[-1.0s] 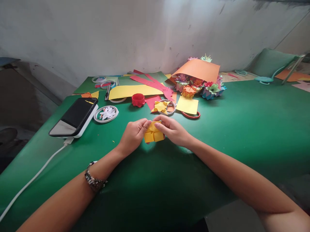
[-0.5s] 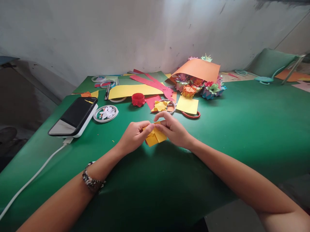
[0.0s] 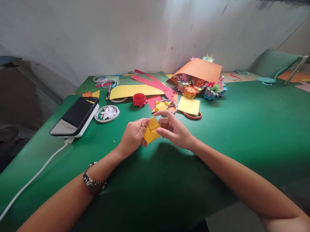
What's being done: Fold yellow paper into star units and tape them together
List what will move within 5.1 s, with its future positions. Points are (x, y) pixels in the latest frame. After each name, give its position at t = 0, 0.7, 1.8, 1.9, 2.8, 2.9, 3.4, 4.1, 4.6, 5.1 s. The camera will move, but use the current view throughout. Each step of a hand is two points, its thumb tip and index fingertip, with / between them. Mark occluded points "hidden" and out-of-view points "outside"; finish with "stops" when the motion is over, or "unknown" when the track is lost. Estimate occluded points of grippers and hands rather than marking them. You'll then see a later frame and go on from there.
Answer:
folded yellow origami square: (152, 130) (156, 125) (157, 150) (157, 150) (157, 150) (157, 150) (158, 150) (157, 150) (155, 153) (155, 153)
left hand: (151, 120)/(150, 133) (154, 124)/(154, 127) (150, 151)/(158, 151) (149, 153)/(159, 151) (151, 161)/(159, 149) (151, 160)/(159, 149) (150, 161)/(159, 149) (150, 161)/(157, 151) (148, 157)/(158, 154) (147, 159)/(156, 155)
right hand: (156, 129)/(154, 118) (160, 125)/(158, 114) (161, 145)/(160, 148) (161, 145)/(160, 148) (158, 143)/(160, 145) (158, 144)/(161, 145) (158, 144)/(160, 145) (162, 140)/(158, 139) (159, 145)/(155, 144) (160, 145)/(158, 147)

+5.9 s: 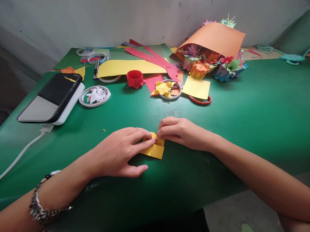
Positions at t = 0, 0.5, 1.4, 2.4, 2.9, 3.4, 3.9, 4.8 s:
folded yellow origami square: (153, 145) (153, 145) (153, 145) (153, 146) (155, 147) (154, 148) (153, 148) (153, 138)
left hand: (145, 160)/(156, 144) (147, 164)/(156, 145) (151, 166)/(157, 145) (152, 160)/(157, 146) (155, 156)/(162, 145) (155, 154)/(154, 152) (157, 151)/(162, 140) (152, 134)/(148, 121)
right hand: (161, 135)/(158, 141) (161, 136)/(158, 141) (165, 139)/(159, 142) (174, 155)/(162, 142) (160, 142)/(162, 142) (163, 142)/(162, 146) (165, 143)/(163, 145) (162, 132)/(161, 135)

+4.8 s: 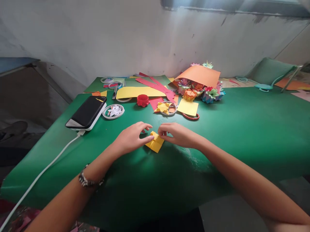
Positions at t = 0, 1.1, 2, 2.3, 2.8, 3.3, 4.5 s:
left hand: (154, 137)/(152, 130) (152, 144)/(158, 138) (152, 144)/(157, 136) (152, 143)/(157, 136) (152, 143)/(157, 136) (152, 144)/(157, 137) (153, 154)/(161, 142)

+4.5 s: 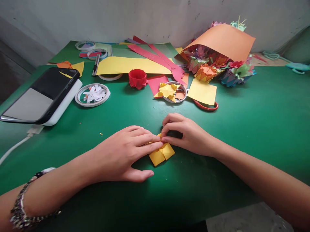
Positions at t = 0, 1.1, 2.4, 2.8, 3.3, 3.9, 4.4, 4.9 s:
left hand: (152, 168)/(165, 146) (149, 164)/(163, 148) (153, 172)/(164, 149) (154, 185)/(170, 152) (154, 187)/(168, 152) (155, 184)/(167, 154) (154, 166)/(159, 154) (152, 158)/(156, 156)
right hand: (161, 139)/(162, 140) (168, 128)/(167, 130) (171, 147)/(170, 149) (168, 144)/(169, 146) (167, 142)/(169, 144) (172, 133)/(168, 138) (165, 146)/(161, 145) (166, 145)/(167, 151)

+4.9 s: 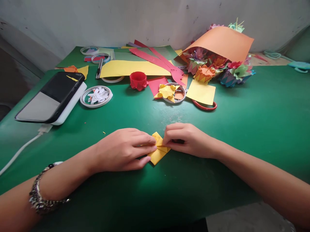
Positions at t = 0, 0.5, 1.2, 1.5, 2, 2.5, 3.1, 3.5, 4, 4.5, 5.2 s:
folded yellow origami square: (157, 148) (158, 148) (158, 149) (157, 149) (157, 149) (158, 151) (152, 151) (158, 155) stops
left hand: (151, 154)/(156, 153) (148, 163)/(163, 149) (149, 165)/(161, 150) (150, 165)/(159, 151) (150, 164)/(161, 149) (149, 160)/(160, 150) (153, 161)/(153, 143) (153, 167)/(160, 153) (149, 176)/(162, 154) (147, 176)/(165, 156) (145, 175)/(162, 158)
right hand: (164, 143)/(165, 149) (167, 145)/(165, 150) (168, 145)/(165, 150) (172, 159)/(159, 148) (183, 175)/(164, 153) (182, 156)/(175, 151) (160, 156)/(160, 155) (169, 153)/(168, 155) (166, 149)/(169, 150) (166, 147)/(169, 150) (168, 145)/(160, 143)

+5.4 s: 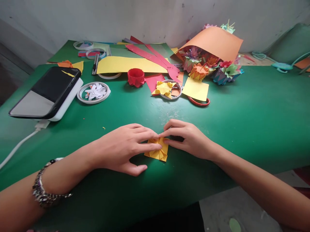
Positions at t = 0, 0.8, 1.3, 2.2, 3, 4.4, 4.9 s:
folded yellow origami square: (157, 148) (157, 148) (157, 148) (157, 148) (159, 119) (151, 95) (153, 99)
left hand: (145, 162)/(160, 151) (144, 162)/(163, 146) (147, 165)/(163, 149) (149, 163)/(159, 151) (155, 128)/(165, 111) (158, 88)/(155, 93) (158, 91)/(155, 96)
right hand: (164, 140)/(159, 139) (166, 139)/(164, 146) (172, 140)/(163, 143) (179, 156)/(165, 147) (165, 121)/(155, 111) (156, 91)/(156, 89) (153, 94)/(148, 86)

